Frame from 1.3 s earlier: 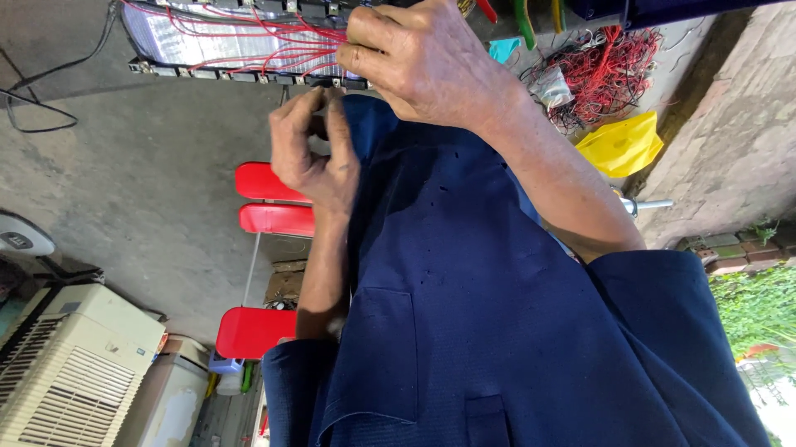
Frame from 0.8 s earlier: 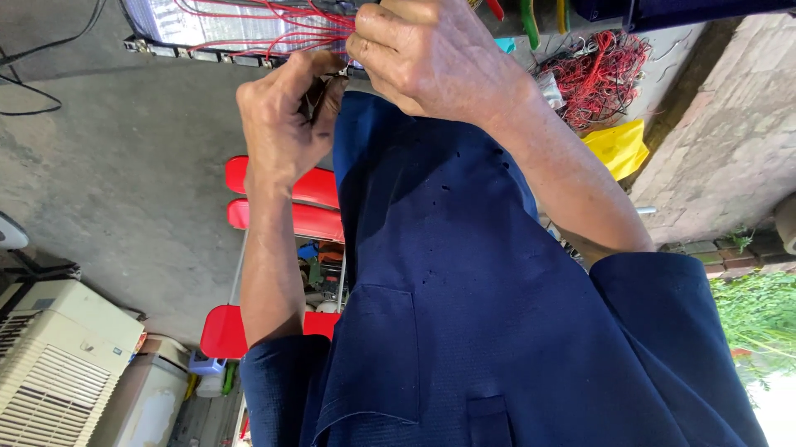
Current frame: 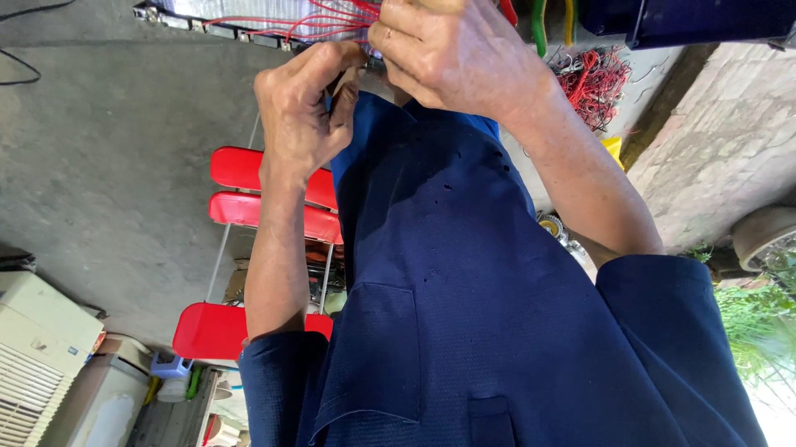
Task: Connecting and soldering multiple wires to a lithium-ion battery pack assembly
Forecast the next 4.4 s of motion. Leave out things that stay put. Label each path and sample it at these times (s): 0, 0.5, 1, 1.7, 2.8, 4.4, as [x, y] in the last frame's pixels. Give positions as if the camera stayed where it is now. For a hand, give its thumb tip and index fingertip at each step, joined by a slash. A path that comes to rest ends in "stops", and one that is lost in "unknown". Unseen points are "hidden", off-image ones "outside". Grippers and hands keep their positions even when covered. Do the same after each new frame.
left hand: [340, 70]/[361, 64] [353, 70]/[360, 66] [352, 74]/[329, 74] [364, 77]/[369, 91] [360, 75]/[365, 95] [366, 62]/[357, 85]
right hand: [379, 52]/[388, 39] [369, 50]/[391, 48] [376, 54]/[389, 50] [376, 55]/[386, 55] [372, 52]/[383, 48] [378, 40]/[405, 27]

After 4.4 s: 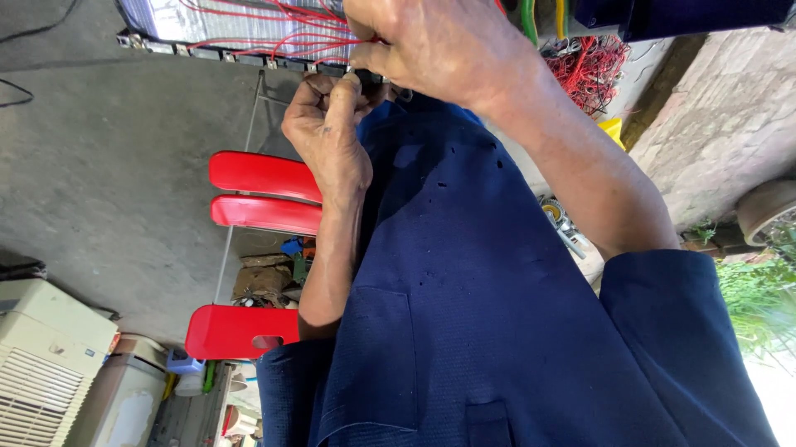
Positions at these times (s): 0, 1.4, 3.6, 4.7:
blue-handled soldering iron: hidden hidden [190, 10] [376, 243]
small blue solder spool: hidden hidden outside [311, 251]
red battery lead wires: [321, 30] [332, 29] outside outside
left hand: [350, 77]/[342, 99] [352, 80]/[347, 99] outside [316, 258]/[321, 238]
right hand: [361, 52]/[386, 39] [368, 51]/[391, 29] [144, 42]/outside [334, 245]/[362, 243]

